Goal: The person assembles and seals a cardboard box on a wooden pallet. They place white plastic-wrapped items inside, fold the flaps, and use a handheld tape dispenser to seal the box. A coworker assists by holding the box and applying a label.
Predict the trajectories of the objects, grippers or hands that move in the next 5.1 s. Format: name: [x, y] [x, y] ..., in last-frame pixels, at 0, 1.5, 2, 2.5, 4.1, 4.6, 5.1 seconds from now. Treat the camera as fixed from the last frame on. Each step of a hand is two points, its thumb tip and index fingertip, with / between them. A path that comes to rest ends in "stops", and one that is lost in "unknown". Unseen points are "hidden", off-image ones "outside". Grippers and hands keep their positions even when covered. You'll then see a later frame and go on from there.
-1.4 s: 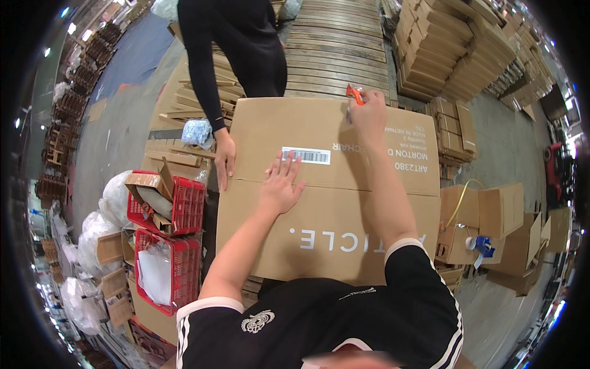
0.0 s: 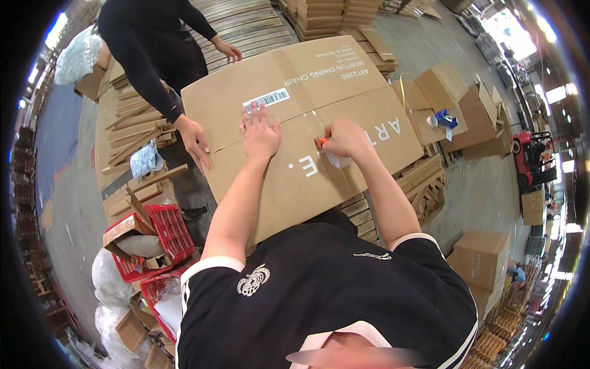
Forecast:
orange handheld tape dispenser: [326, 147] [262, 191] [175, 185] [200, 178] [401, 116] [388, 132] [415, 152]
left hand: [276, 121]/[260, 104] [265, 148]/[238, 131] [278, 136]/[252, 123] [271, 145]/[249, 132] [367, 123]/[351, 105] [390, 145]/[381, 143] [385, 108]/[374, 91]
right hand: [325, 145]/[329, 143] [273, 193]/[262, 184] [169, 187]/[170, 183] [198, 183]/[198, 178] [405, 115]/[403, 115] [396, 136]/[395, 135] [414, 149]/[409, 147]

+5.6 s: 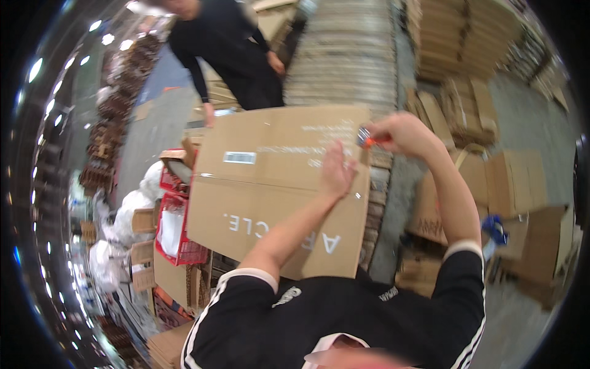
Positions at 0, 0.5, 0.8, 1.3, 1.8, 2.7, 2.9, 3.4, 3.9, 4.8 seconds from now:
orange handheld tape dispenser: [369, 138] [360, 161] [358, 165] [392, 167] [387, 168] [388, 179] [374, 180] [402, 235] [341, 280] [387, 288]
left hand: [355, 161]/[338, 140] [358, 175]/[341, 148] [366, 183]/[347, 152] [368, 186]/[355, 157] [368, 188]/[356, 158] [365, 201]/[366, 175] [371, 201]/[365, 178] [375, 208]/[366, 196] [358, 231]/[366, 218] [338, 300]/[354, 285]
right hand: [382, 143]/[371, 137] [370, 163]/[365, 160] [369, 165]/[364, 163] [397, 176]/[390, 171] [407, 178]/[393, 171] [393, 187]/[390, 187] [382, 186]/[383, 184] [403, 242]/[400, 227] [349, 293]/[347, 292] [392, 302]/[384, 296]

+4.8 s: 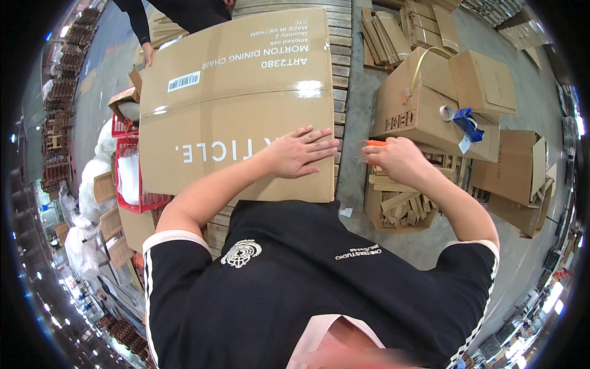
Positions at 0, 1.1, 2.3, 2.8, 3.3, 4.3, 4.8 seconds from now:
orange handheld tape dispenser: [373, 149] [335, 1] [345, 94] [339, 155] [338, 198] [356, 265] [395, 229]
left hand: [318, 171]/[335, 149] [280, 121]/[272, 98] [281, 112]/[277, 96] [337, 95]/[337, 92] [341, 98]/[336, 93] [328, 241]/[324, 234] [333, 213]/[327, 201]
right hand: [383, 166]/[372, 160] outside [340, 83]/[345, 80] [338, 154]/[345, 149] [337, 198]/[342, 192] [355, 260]/[356, 259] [327, 281]/[323, 282]

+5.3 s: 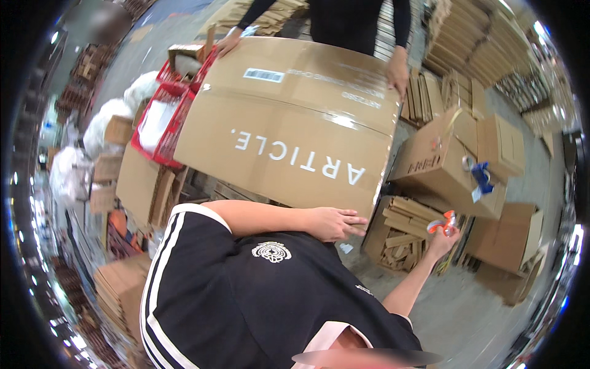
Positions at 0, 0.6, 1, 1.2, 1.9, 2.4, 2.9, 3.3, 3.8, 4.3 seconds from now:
orange handheld tape dispenser: [446, 224] [207, 123] [150, 123] [157, 125] [172, 130] [192, 144] [174, 65] [195, 73] [198, 59] [232, 73]
left hand: [339, 238]/[344, 236] [201, 137]/[197, 133] [196, 147]/[205, 146] [201, 149]/[203, 149] [196, 148]/[201, 146] [204, 161]/[204, 141] [197, 107]/[200, 99] [222, 93]/[226, 98] [216, 92]/[216, 73] [219, 107]/[226, 91]
right hand: [439, 229]/[451, 227] [208, 124]/[209, 113] [147, 123]/[151, 117] [154, 125]/[158, 120] [169, 130]/[174, 127] [186, 147]/[193, 144] [173, 65]/[177, 63] [193, 70]/[196, 71] [197, 59]/[201, 58] [218, 92]/[226, 88]

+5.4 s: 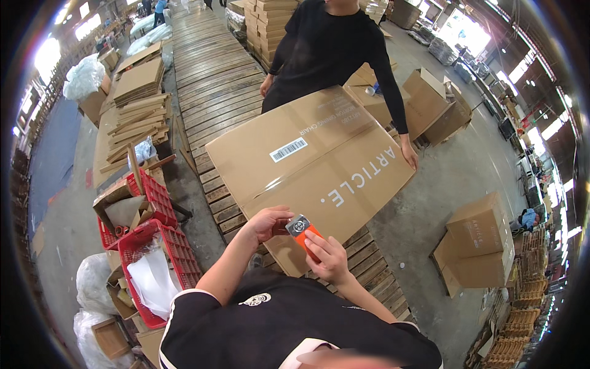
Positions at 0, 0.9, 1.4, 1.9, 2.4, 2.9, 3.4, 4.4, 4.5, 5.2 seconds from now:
orange handheld tape dispenser: [306, 237] [270, 254] [274, 254] [279, 254] [289, 278] [311, 308] [316, 314] [318, 320] [318, 319] [375, 316]
left hand: [289, 212]/[291, 208] [211, 150]/[209, 151] [213, 152]/[212, 152] [217, 153]/[207, 152] [224, 139]/[217, 144] [221, 142]/[213, 146] [219, 142]/[209, 137] [221, 149]/[208, 146] [221, 150]/[207, 147] [214, 159]/[209, 167]
right hand: [309, 254]/[308, 241] [274, 270]/[269, 256] [277, 271]/[274, 257] [283, 271]/[280, 256] [293, 295]/[289, 287] [314, 324]/[312, 318] [318, 330]/[316, 324] [321, 336]/[319, 329] [321, 336]/[319, 329] [377, 322]/[380, 313]

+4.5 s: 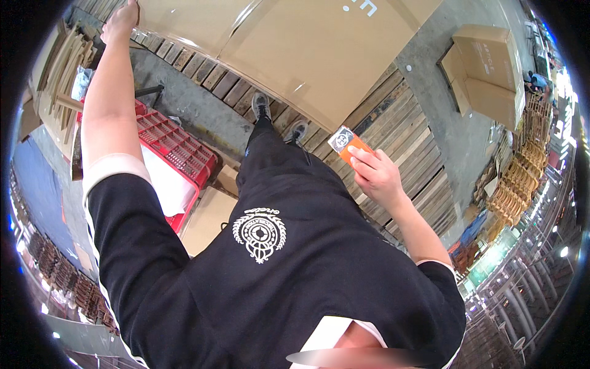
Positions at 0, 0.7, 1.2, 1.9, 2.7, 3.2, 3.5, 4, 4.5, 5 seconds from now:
orange handheld tape dispenser: [350, 148] [413, 133] [439, 110] [368, 22] [396, 35] outside outside outside outside [226, 4]
left hand: outside/[120, 10] [132, 13]/[134, 26] [287, 63]/[248, 71] [334, 137]/[319, 140] [202, 126]/[200, 130] [66, 51]/[64, 38] unknown
right hand: [359, 171]/[355, 163] [417, 142]/[419, 129] [439, 121]/[449, 113] [380, 31]/[388, 12] [412, 47]/[404, 20] outside outside outside outside [226, 1]/outside

